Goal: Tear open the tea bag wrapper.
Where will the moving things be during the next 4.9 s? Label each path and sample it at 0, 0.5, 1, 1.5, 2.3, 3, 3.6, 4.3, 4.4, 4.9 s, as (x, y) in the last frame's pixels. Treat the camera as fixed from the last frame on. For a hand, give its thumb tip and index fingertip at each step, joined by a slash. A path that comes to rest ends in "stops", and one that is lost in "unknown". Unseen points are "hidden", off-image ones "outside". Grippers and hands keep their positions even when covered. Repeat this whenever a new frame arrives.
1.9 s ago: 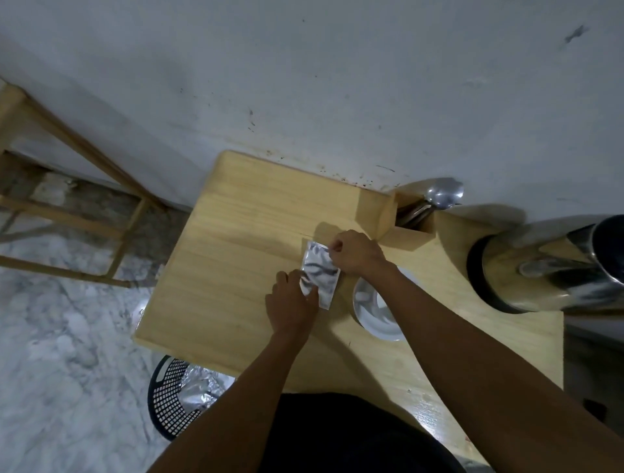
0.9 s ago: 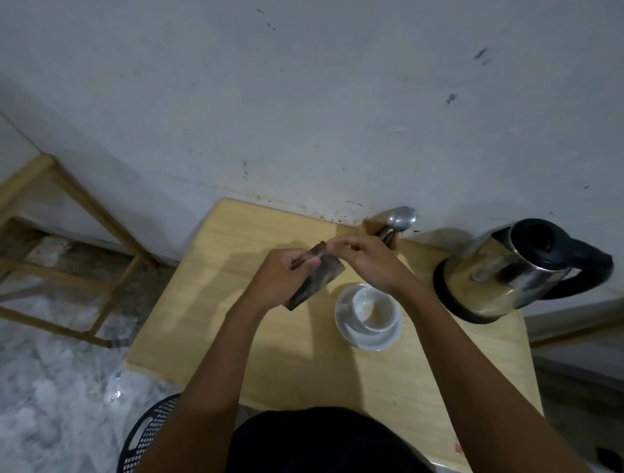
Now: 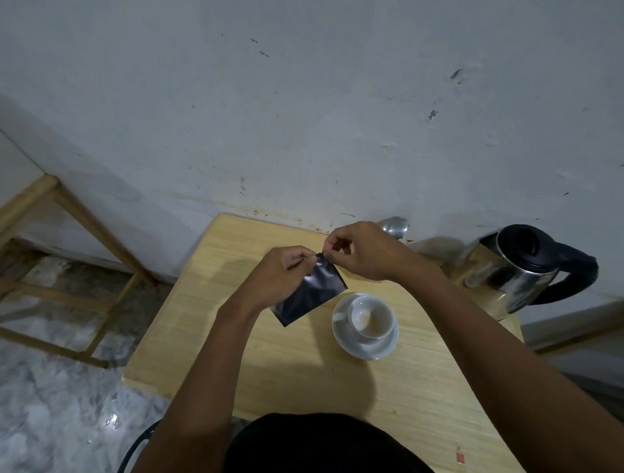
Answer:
silver foil tea packet: (310, 290) (310, 287) (319, 279) (322, 281) (325, 282) (309, 288) (300, 273) (302, 274) (294, 274) (285, 291)
thin silver foil strip: hidden hidden hidden hidden hidden hidden (328, 250) (367, 261) (377, 267) (333, 287)
left hand: (315, 258)/(323, 263) (314, 258)/(323, 265) (319, 255)/(329, 262) (317, 247)/(326, 259) (320, 249)/(327, 266) (317, 254)/(327, 265) (303, 240)/(315, 254) (296, 244)/(310, 252) (289, 244)/(303, 252) (281, 261)/(291, 272)
right hand: (325, 252)/(324, 256) (323, 257)/(323, 258) (329, 253)/(328, 256) (324, 250)/(322, 253) (326, 259)/(329, 256) (320, 250)/(320, 251) (334, 247)/(333, 247) (373, 263)/(367, 262) (388, 264)/(388, 261) (335, 274)/(329, 274)

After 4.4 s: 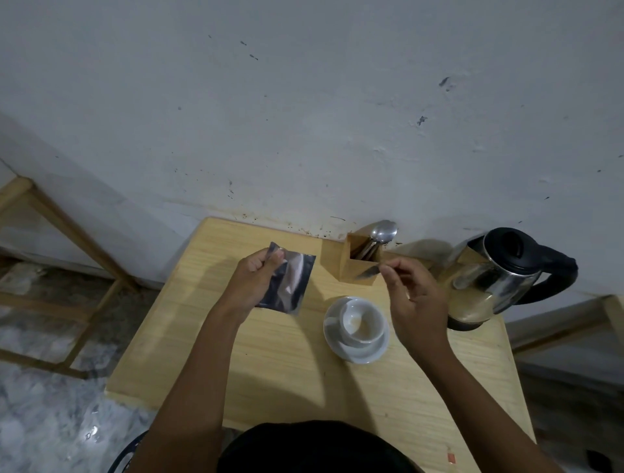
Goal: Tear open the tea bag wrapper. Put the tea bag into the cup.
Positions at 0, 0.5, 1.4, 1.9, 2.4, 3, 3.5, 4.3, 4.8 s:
silver foil tea packet: (287, 280) (277, 297) (296, 298) (355, 311) (405, 335) (388, 317) (379, 312) (373, 302) (370, 307)
thin silver foil strip: (371, 272) (325, 291) hidden hidden (299, 302) stops
left hand: (281, 249)/(295, 257) (273, 267)/(284, 277) (292, 270)/(300, 279) (347, 285)/(355, 290) (351, 310)/(347, 299) (335, 323)/(339, 316) (334, 322)/(338, 311) (346, 305)/(349, 306) (356, 309)/(352, 299)
right hand: (381, 269)/(382, 267) (327, 279)/(321, 279) (319, 297)/(316, 301) (375, 316)/(371, 312) (422, 355)/(417, 359) (404, 316)/(403, 309) (391, 298)/(387, 298) (397, 302)/(392, 298) (393, 306)/(389, 301)

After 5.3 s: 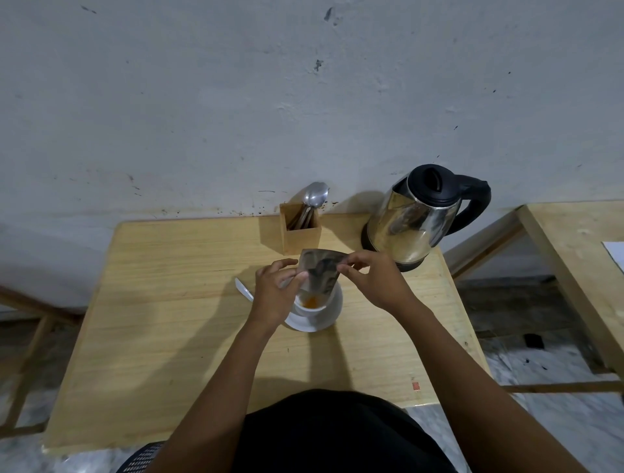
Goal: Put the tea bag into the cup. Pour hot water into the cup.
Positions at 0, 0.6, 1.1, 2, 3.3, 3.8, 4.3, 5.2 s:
silver foil tea packet: (319, 272) (317, 271) (319, 269) (323, 269) (280, 276) (241, 300) (242, 296) (239, 302)
left hand: (305, 272)/(307, 272) (310, 276)/(311, 283) (316, 275)/(312, 276) (318, 276)/(307, 281) (272, 273)/(272, 285) (241, 301)/(224, 291) (259, 312)/(250, 299) (289, 285)/(291, 288)
right hand: (339, 267)/(339, 267) (333, 270)/(330, 268) (330, 270)/(329, 266) (333, 269)/(335, 272) (299, 288)/(298, 273) (302, 299)/(315, 270) (305, 301)/(317, 268) (464, 197)/(475, 188)

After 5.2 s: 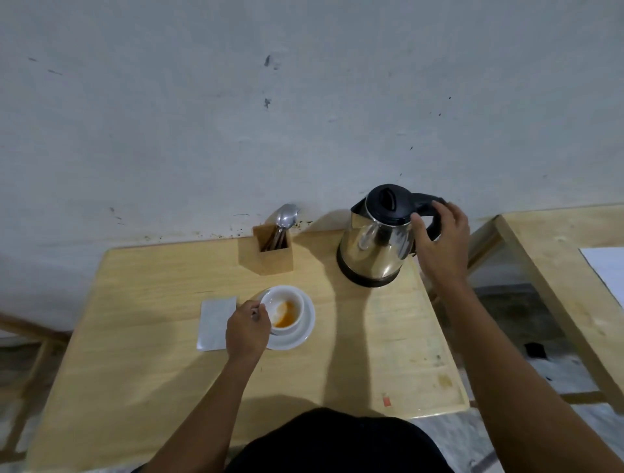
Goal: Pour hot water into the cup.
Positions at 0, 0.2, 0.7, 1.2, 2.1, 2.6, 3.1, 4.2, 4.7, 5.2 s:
steel electric kettle with black lid and handle: (378, 237) (380, 237) (382, 236) (382, 235) (372, 249) (359, 284) (359, 291) (368, 294) stops
right hand: (415, 216)/(430, 205) (419, 200)/(423, 196) (415, 198)/(417, 210) (418, 201)/(429, 220) (390, 211)/(430, 221) (335, 246)/(385, 242) (317, 258)/(369, 247) (326, 259)/(374, 253) stops

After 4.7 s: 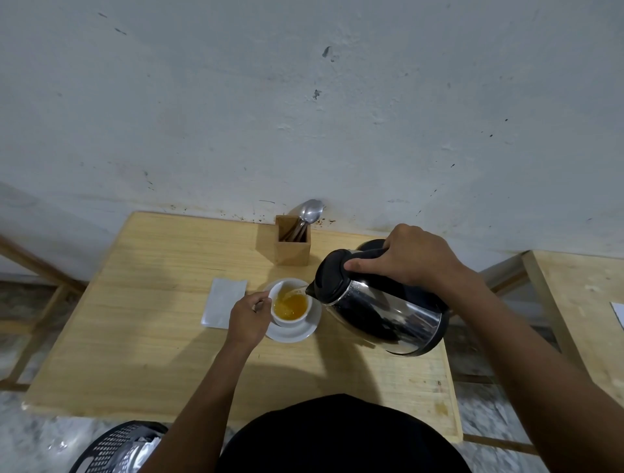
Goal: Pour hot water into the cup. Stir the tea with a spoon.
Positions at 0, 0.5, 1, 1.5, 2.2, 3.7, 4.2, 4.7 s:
steel electric kettle with black lid and handle: (378, 304) (378, 304) (374, 305) (369, 298) (397, 251) (400, 249) (407, 247) (407, 247)
right hand: (343, 263)/(394, 264) (346, 261)/(399, 266) (344, 261)/(394, 270) (360, 257)/(407, 270) (443, 213)/(474, 243) (476, 206)/(465, 212) (338, 226)/(334, 233) (300, 221)/(310, 224)

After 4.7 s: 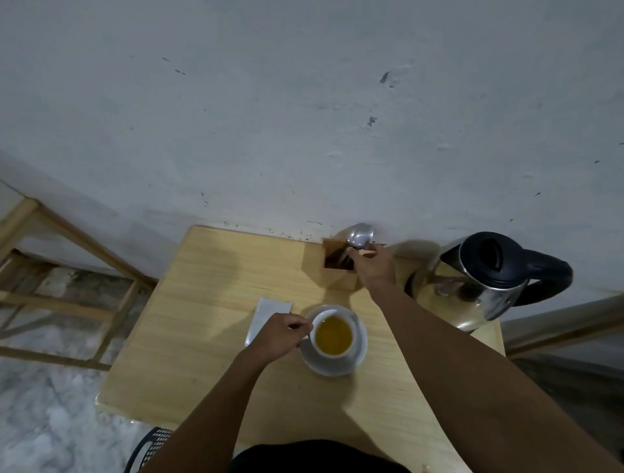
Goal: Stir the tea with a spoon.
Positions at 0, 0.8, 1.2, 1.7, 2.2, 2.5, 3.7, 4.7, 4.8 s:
metal spoon: (355, 245) (376, 242) (362, 297) (358, 335) (364, 339) (364, 342) (342, 333) (324, 339) (326, 335)
right hand: (347, 246)/(358, 249) (373, 234)/(375, 239) (362, 305)/(359, 302) (363, 344)/(356, 345) (369, 358)/(363, 345) (374, 364)/(367, 358) (359, 326)/(360, 324) (336, 330)/(342, 323) (339, 325)/(343, 320)

